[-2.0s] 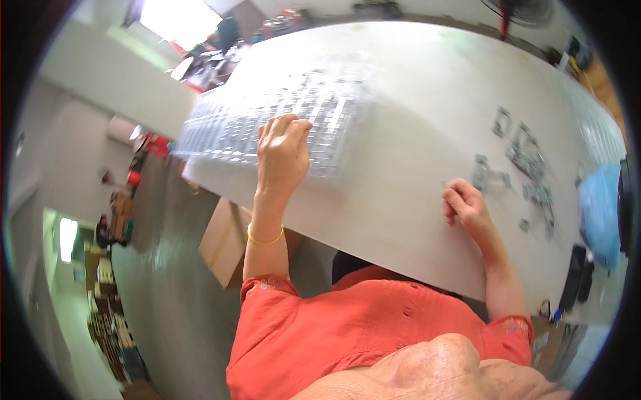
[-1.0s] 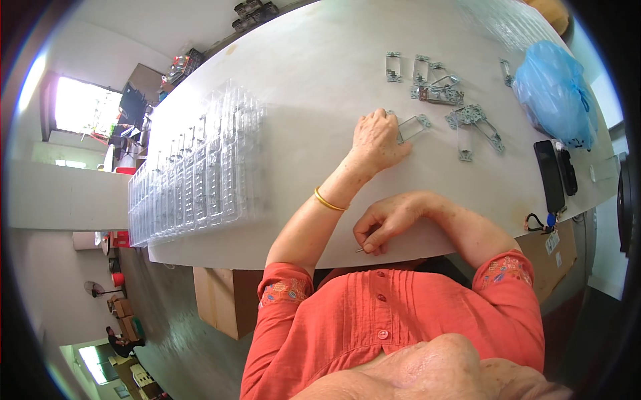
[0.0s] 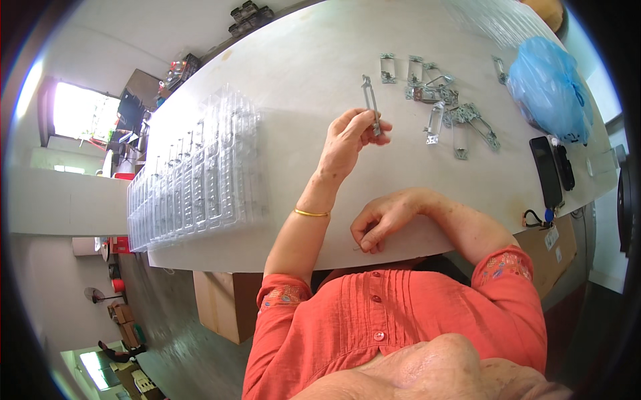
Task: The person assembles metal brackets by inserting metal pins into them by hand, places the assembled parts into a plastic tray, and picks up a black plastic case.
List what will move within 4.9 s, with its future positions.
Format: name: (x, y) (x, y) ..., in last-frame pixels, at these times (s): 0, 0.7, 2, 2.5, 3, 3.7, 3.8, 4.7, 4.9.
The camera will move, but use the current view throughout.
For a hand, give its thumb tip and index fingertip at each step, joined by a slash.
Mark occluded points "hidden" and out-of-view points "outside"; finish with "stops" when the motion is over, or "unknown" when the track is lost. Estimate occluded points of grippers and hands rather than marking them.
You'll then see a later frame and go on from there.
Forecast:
thin metal pin: (358, 250) (358, 142) (343, 133) (356, 136) (361, 133) (343, 141) (342, 143) (350, 140) (357, 123)
rectangular metal bracket: (372, 105) (330, 153) (330, 149) (346, 165) (358, 159) (324, 161) (324, 159) (346, 166) (339, 163)
left hand: (367, 114)/(379, 116) (318, 150)/(339, 160) (327, 155)/(331, 159) (349, 169)/(347, 161) (364, 168)/(356, 159) (318, 153)/(341, 151) (319, 155)/(339, 154) (343, 168)/(346, 167) (338, 167)/(351, 170)
right hand: (363, 250)/(371, 251) (363, 145)/(366, 154) (348, 136)/(353, 137) (358, 140)/(358, 143) (363, 139)/(363, 138) (350, 143)/(350, 148) (350, 146)/(349, 151) (351, 143)/(356, 153) (358, 130)/(364, 137)

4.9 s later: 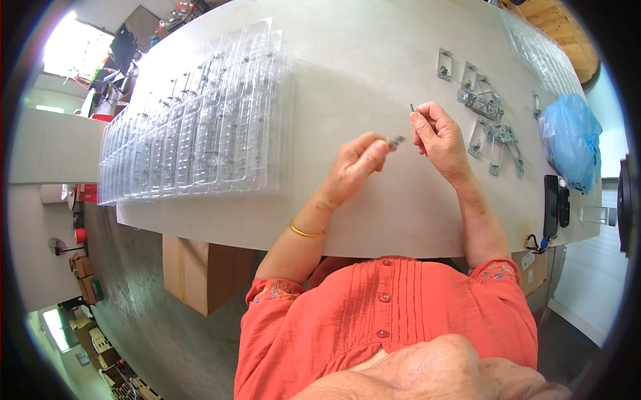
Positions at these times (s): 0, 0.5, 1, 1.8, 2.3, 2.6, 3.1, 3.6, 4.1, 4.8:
thin metal pin: (412, 108) (384, 129) (388, 136) (387, 124) (388, 127) (387, 128) (386, 128) (406, 114) (390, 127) (391, 128)
rectangular metal bracket: (391, 145) (383, 136) (383, 136) (361, 126) (375, 125) (376, 129) (383, 136) (399, 151) (374, 131) (390, 143)
left hand: (387, 148)/(393, 155) (377, 137)/(382, 139) (377, 135)/(385, 145) (354, 127)/(363, 106) (365, 125)/(384, 136) (368, 128)/(384, 137) (383, 142)/(382, 139) (397, 156)/(392, 148) (364, 127)/(383, 139) (386, 146)/(386, 150)
right hand: (412, 116)/(414, 124) (394, 135)/(392, 140) (398, 138)/(396, 138) (395, 128)/(389, 133) (398, 135)/(397, 140) (396, 136)/(395, 141) (397, 131)/(389, 127) (407, 126)/(406, 126) (396, 131)/(394, 139) (400, 126)/(390, 139)

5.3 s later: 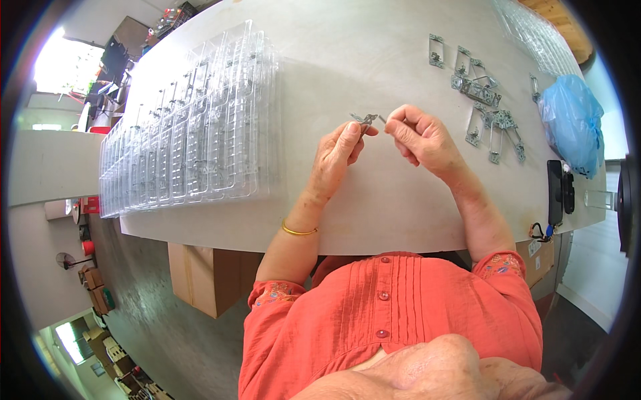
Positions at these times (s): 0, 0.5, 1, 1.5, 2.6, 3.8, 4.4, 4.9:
thin metal pin: (383, 120) (378, 126) (390, 107) (384, 110) (390, 106) (384, 118) (407, 166) (396, 172)
rectangular metal bracket: (364, 124) (368, 125) (382, 124) (363, 119) (210, 109) hidden hidden hidden
left hand: (354, 122)/(373, 135) (368, 127)/(371, 124) (379, 131)/(380, 113) (362, 133)/(370, 122) (202, 108)/(204, 106) (363, 148)/(354, 142) (407, 155)/(401, 153) (395, 159)/(393, 163)
right hand: (393, 119)/(392, 129) (385, 129)/(383, 136) (396, 110)/(392, 117) (388, 116)/(387, 120) (393, 110)/(393, 115) (389, 122)/(385, 127) (457, 247)/(453, 250) unknown

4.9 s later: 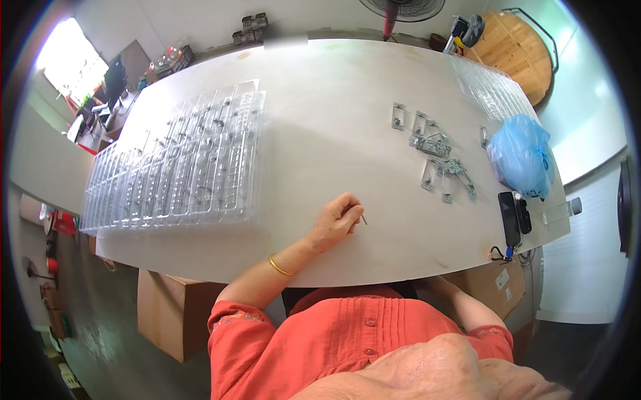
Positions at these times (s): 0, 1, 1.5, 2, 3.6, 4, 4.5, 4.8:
thin metal pin: (364, 219) (365, 222) (368, 220) (372, 220) hidden (376, 214) (369, 233) (380, 216)
rectangular metal bracket: (429, 174) (429, 174) (429, 174) (429, 174) (429, 174) (429, 174) (410, 179) (371, 171)
left hand: (362, 208)/(361, 212) (363, 212)/(360, 213) (367, 212)/(365, 212) (370, 211)/(367, 211) (377, 216)/(375, 215) (390, 175)/(389, 170) (405, 187)/(406, 182) (355, 173)/(361, 169)

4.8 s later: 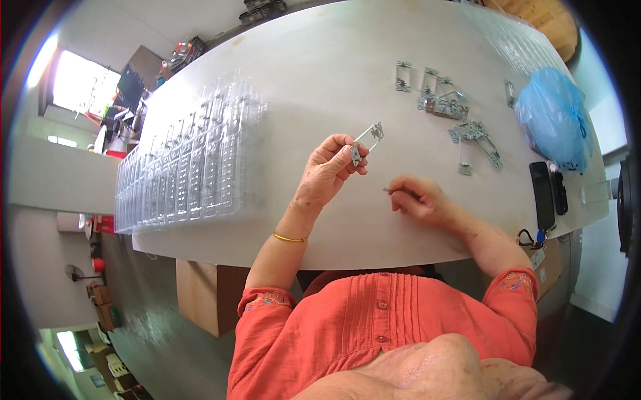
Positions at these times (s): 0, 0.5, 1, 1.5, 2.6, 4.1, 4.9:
thin metal pin: (387, 190) (376, 124) (370, 142) (372, 143) (387, 126) (380, 136) (366, 149)
rectangular metal bracket: (367, 143) (359, 148) (354, 166) (356, 158) (361, 157) (379, 179) (358, 162)
left hand: (348, 147)/(356, 142) (334, 153)/(344, 147) (346, 155)/(358, 170) (355, 162)/(362, 169) (352, 165)/(357, 175) (367, 184)/(366, 189) (352, 167)/(357, 175)
right hand: (394, 201)/(389, 196) (380, 130)/(375, 131) (375, 148)/(374, 143) (380, 150)/(380, 150) (396, 127)/(392, 128) (383, 141)/(381, 149) (375, 154)/(373, 159)

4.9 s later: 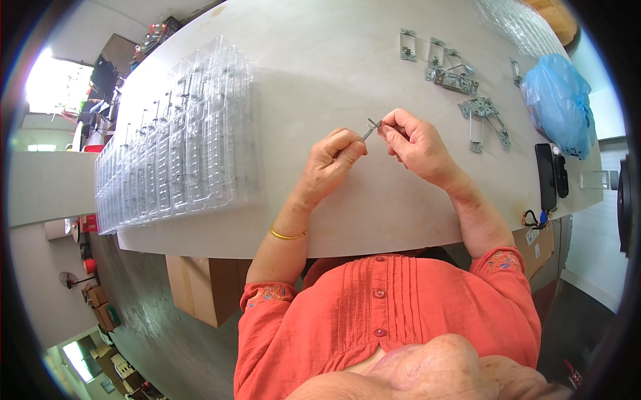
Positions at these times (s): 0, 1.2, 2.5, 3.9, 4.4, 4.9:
thin metal pin: (373, 122) (375, 119) (366, 139) (366, 128) (367, 133) (366, 138)
rectangular metal bracket: (366, 136) (352, 138) (351, 152) (346, 154) (349, 149) (367, 157)
left hand: (359, 142)/(363, 150) (347, 135)/(351, 110) (367, 150)/(363, 136) (343, 137)/(358, 126) (357, 147)/(362, 135) (378, 170)/(370, 152)
right hand: (383, 127)/(380, 133) (383, 124)/(381, 128) (377, 142)/(382, 144) (377, 132)/(375, 133) (377, 134)/(375, 129) (374, 137)/(373, 141)

